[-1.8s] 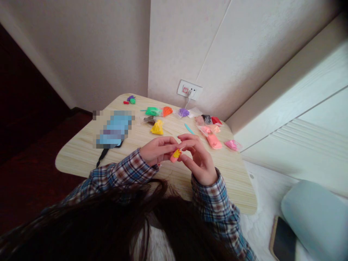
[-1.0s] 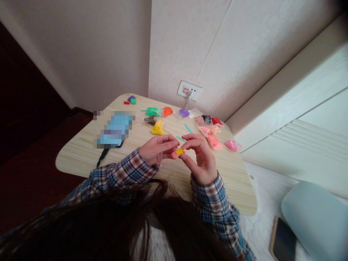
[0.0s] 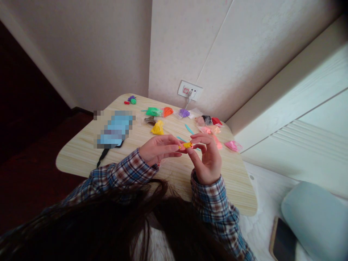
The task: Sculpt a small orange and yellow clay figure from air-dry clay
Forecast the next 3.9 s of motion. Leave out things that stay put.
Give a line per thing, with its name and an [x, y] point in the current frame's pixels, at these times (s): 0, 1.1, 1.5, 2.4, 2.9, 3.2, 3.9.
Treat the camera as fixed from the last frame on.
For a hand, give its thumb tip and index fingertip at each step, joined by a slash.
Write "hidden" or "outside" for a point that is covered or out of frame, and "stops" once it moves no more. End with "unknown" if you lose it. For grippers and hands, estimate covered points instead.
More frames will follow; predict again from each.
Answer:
right hand: [189, 148]/[192, 144] [187, 153]/[186, 151] [188, 153]/[186, 151] [187, 153]/[186, 151] [199, 150]/[197, 150] [200, 148]/[199, 147] [197, 150]/[198, 150]

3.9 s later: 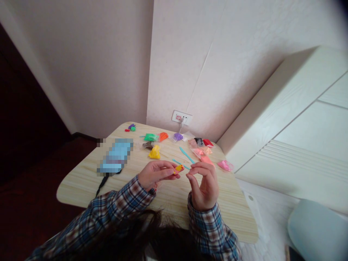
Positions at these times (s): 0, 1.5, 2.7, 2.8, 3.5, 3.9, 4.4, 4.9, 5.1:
right hand: [189, 174]/[189, 174] [189, 169]/[188, 171] [198, 171]/[194, 180] [193, 171]/[191, 175] [183, 175]/[182, 173] [182, 174]/[182, 173] [181, 174]/[184, 166] stops

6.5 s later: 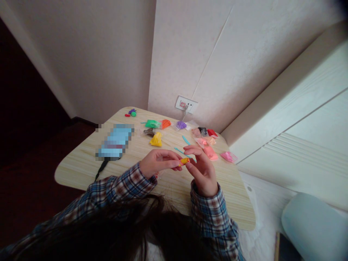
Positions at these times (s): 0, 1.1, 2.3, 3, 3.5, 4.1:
small yellow and orange clay figure: [184, 161] [184, 157] [177, 169] stops
tiny bit of yellow clay: hidden [173, 151] [178, 162] stops
left hand: [182, 165]/[180, 165] [175, 151]/[174, 152] [180, 161]/[176, 162] [181, 164]/[174, 164] stops
right hand: [186, 163]/[185, 155] [182, 159]/[183, 155] [182, 164]/[179, 161] [182, 166]/[178, 165] stops

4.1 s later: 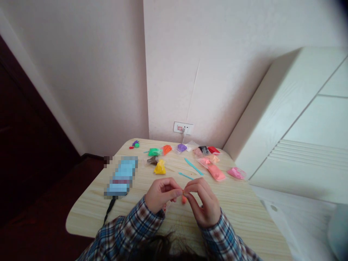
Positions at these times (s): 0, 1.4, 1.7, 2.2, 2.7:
left hand: [185, 191]/[178, 194] [185, 188]/[182, 189] [186, 191]/[182, 190] [187, 191]/[180, 191] [183, 188]/[181, 187]
right hand: [188, 192]/[184, 195] [188, 190]/[184, 192] [187, 190]/[184, 192] [187, 191]/[184, 194] [193, 188]/[191, 189]

